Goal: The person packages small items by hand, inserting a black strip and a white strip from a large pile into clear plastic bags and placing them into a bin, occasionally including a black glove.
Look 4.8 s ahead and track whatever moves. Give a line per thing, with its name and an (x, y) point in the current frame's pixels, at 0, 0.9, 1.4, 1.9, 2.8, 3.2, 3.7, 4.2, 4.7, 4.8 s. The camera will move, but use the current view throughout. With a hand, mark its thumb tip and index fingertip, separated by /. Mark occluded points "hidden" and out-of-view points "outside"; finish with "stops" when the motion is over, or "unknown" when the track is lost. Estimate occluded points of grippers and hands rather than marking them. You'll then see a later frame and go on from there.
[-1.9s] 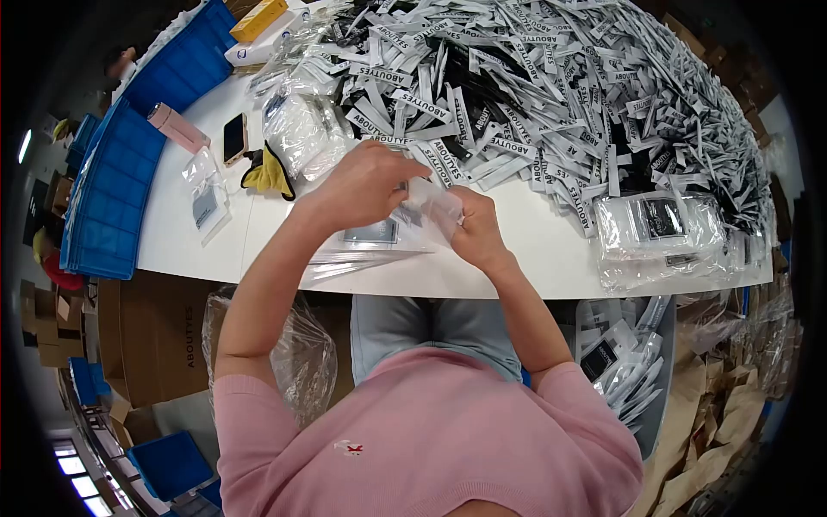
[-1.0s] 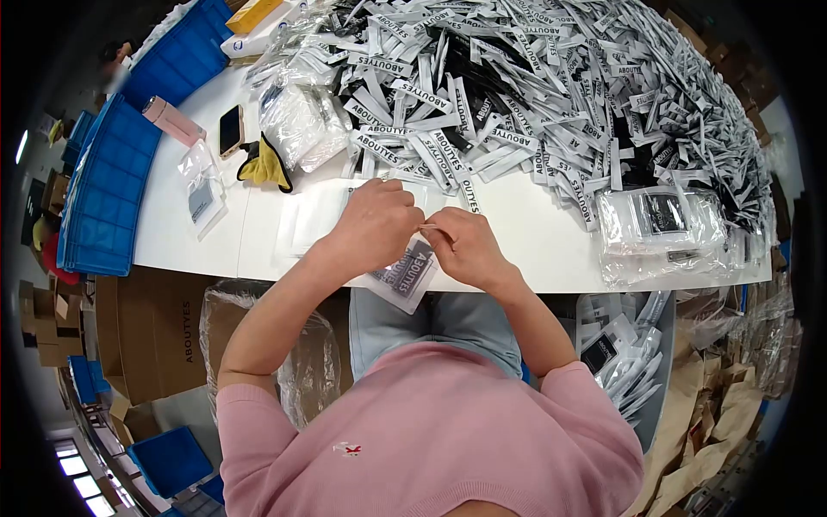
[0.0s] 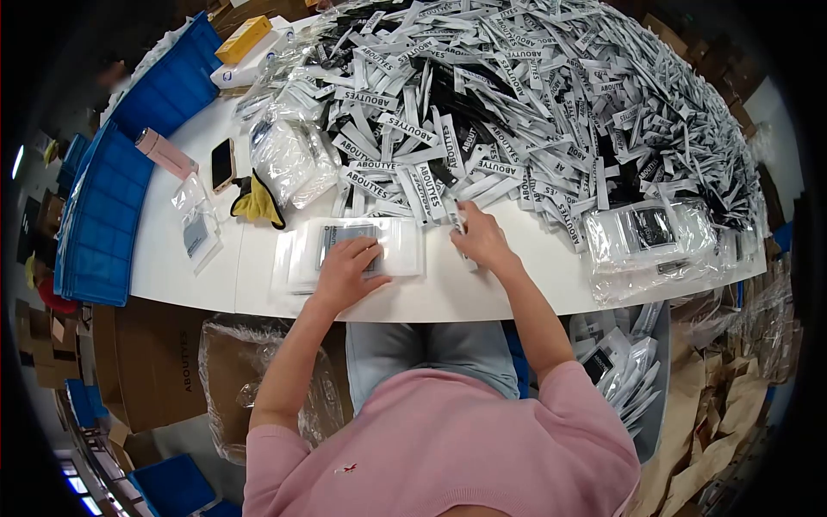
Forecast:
clear plastic bag with printed label: (359, 247) (359, 242) (366, 243) (376, 244) (400, 246) (422, 232) (433, 208) (403, 173) (380, 215) (392, 211)
black and white label strips: (461, 235) (496, 171) (518, 209) (504, 244) (470, 232) (443, 259) (448, 243) (431, 237) (371, 229) (377, 219)
left hand: (386, 281)/(380, 252) (357, 254)/(355, 242) (357, 250)/(355, 244) (366, 234)/(367, 223) (428, 274)/(429, 253) (425, 264)/(432, 256) (397, 241)/(425, 212) (407, 241)/(417, 195) (421, 270)/(438, 217) (418, 274)/(432, 207)
right hand: (455, 227)/(464, 208) (490, 182)/(493, 175) (498, 196)/(499, 200) (476, 235)/(488, 242) (441, 246)/(445, 250) (433, 260)/(437, 253) (433, 250)/(444, 238) (414, 240)/(410, 239) (422, 246)/(422, 243) (422, 249)/(419, 247)

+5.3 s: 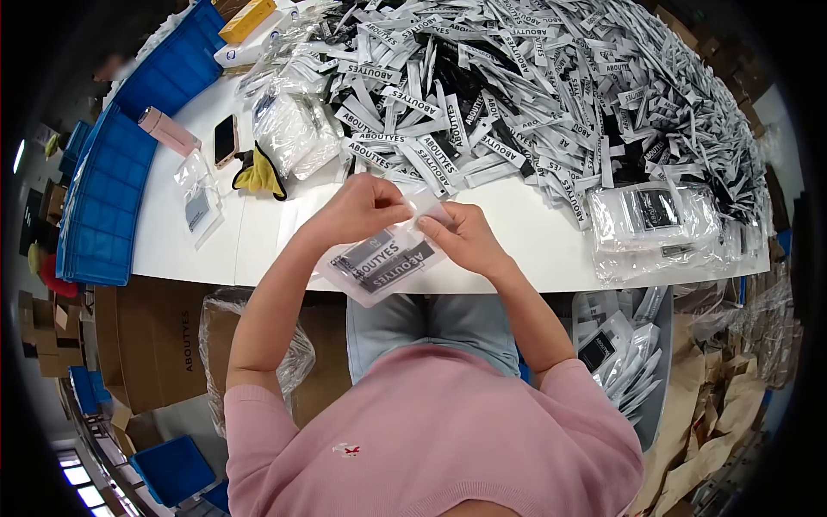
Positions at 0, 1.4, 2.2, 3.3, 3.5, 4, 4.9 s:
clear plastic bag with printed label: (362, 210) (362, 210) (362, 210) (402, 212) (435, 211) (443, 176) (418, 142)
black and white label strips: hidden (497, 133) (485, 147) (488, 208) (461, 228) (448, 225) (443, 207)
left hand: (404, 215)/(398, 216) (398, 252)/(400, 221) (391, 250)/(386, 221) (423, 251)/(448, 231) (443, 252)/(444, 223) (428, 231)/(440, 215) (422, 213)/(447, 172)
right hand: (424, 221)/(423, 225) (502, 135)/(508, 137) (488, 167)/(494, 160) (463, 214)/(462, 231) (442, 241)/(446, 225) (439, 236)/(439, 217) (424, 208)/(423, 185)

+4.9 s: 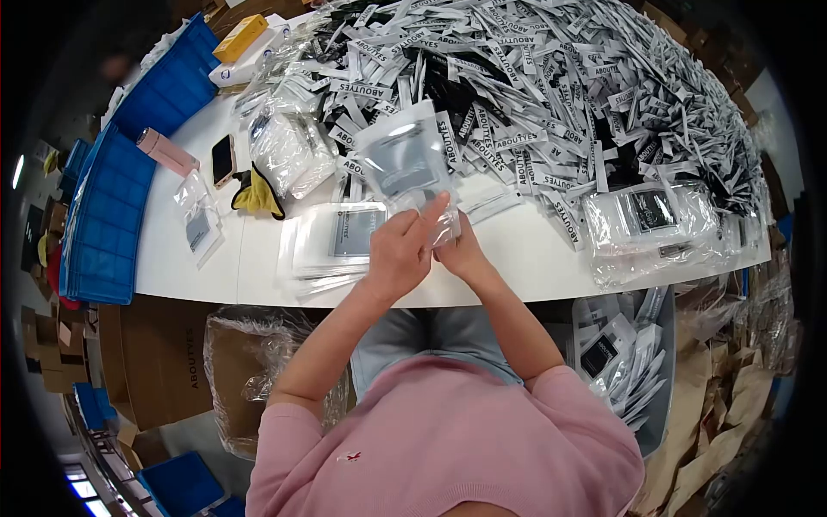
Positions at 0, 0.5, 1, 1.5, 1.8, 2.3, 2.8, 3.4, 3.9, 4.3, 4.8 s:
clear plastic bag with printed label: (407, 162) (396, 187) (393, 246) (386, 289) (401, 294) (606, 340) hidden hidden hidden hidden hidden
clear plastic bag with printed label: (357, 233) (357, 233) (357, 233) (357, 233) (357, 233) (357, 233) (357, 233) (357, 233) (366, 234) (379, 233) (410, 218)
black and white label strips: (437, 222) (390, 206) (379, 256) (391, 286) (405, 294) hidden hidden hidden hidden hidden hidden
black and white label strips: hidden hidden hidden hidden hidden hidden hidden (507, 149) (502, 234) (477, 237) (433, 239)
left hand: (416, 229)/(438, 189) (417, 246)/(432, 197) (396, 227)/(408, 211) (412, 228)/(403, 237) (414, 253)/(412, 250) (389, 257)/(385, 243) (386, 270)/(384, 233) (382, 257)/(379, 234) (377, 232)/(378, 209) (396, 253)/(413, 225) (426, 246)/(423, 230)
right hand: (417, 224)/(417, 201) (420, 238)/(419, 231) (423, 237)/(416, 236) (424, 245)/(429, 246) (431, 261)/(434, 259) (592, 258)/(596, 250) (508, 178)/(509, 162) (514, 134)/(506, 131) (484, 221)/(482, 228) (452, 234)/(462, 245) (422, 245)/(428, 236)

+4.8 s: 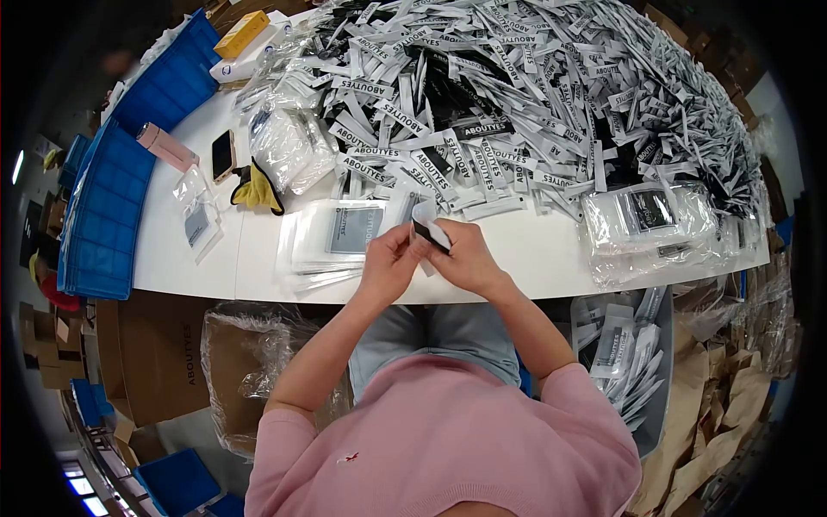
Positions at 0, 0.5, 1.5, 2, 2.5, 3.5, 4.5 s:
clear plastic bag with printed label: (410, 213) (430, 216) (384, 169) (391, 229) (370, 279) hidden hidden
black and white label strips: (433, 235) (415, 244) (391, 186) (385, 234) (379, 283) hidden hidden
left hand: (425, 242)/(423, 226) (411, 230)/(419, 209) (402, 232)/(419, 188) (385, 204)/(394, 181) (396, 222)/(385, 228) (392, 264)/(395, 222) (380, 263)/(371, 230)
right hand: (421, 240)/(428, 232) (421, 254)/(413, 234) (413, 224)/(406, 226) (411, 219)/(408, 225) (411, 233)/(415, 233) (504, 236)/(499, 222) (479, 134)/(483, 126)

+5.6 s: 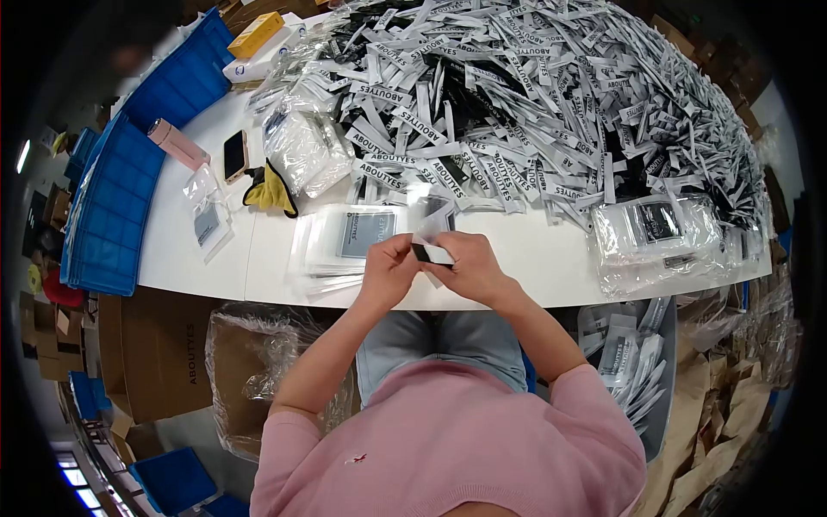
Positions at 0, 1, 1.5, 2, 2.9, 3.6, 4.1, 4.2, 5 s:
clear plastic bag with printed label: (430, 216) (402, 170) (391, 185) (402, 238) (399, 283) hidden hidden hidden hidden
black and white label strips: (432, 253) (419, 221) (402, 208) (402, 235) (402, 285) hidden hidden hidden hidden
black and white label strips: hidden hidden hidden hidden hidden hidden (502, 160) (456, 162) (523, 169)
left hand: (424, 253)/(428, 238) (391, 217)/(410, 179) (405, 240)/(415, 196) (387, 213)/(412, 180) (401, 250)/(402, 244) (408, 268)/(412, 232) (395, 268)/(387, 236) (396, 268)/(388, 236) (376, 252)/(376, 232)
right hand: (424, 256)/(432, 246) (413, 233)/(420, 209) (409, 235)/(412, 243) (417, 231)/(412, 233) (417, 253)/(422, 251) (536, 211)/(538, 205) (486, 160)/(486, 167) (457, 161)/(462, 163) (497, 175)/(497, 176)

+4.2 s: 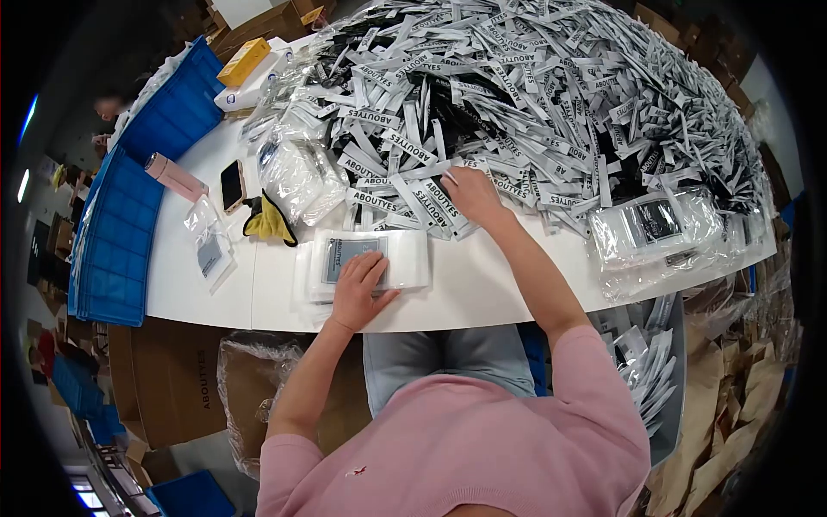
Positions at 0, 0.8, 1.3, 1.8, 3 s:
clear plastic bag with printed label: (366, 260) (360, 262) (359, 269) (381, 268) (413, 190)
black and white label strips: (448, 181) (514, 183) (468, 263) (445, 239) (432, 250)
left hand: (396, 290)/(385, 260) (374, 277)/(374, 257) (380, 264)/(383, 240) (427, 282)/(416, 250) (405, 254)/(423, 217)
right hand: (449, 180)/(454, 181) (489, 192)/(489, 192) (452, 261)/(459, 266) (429, 260)/(435, 262) (421, 265)/(427, 247)

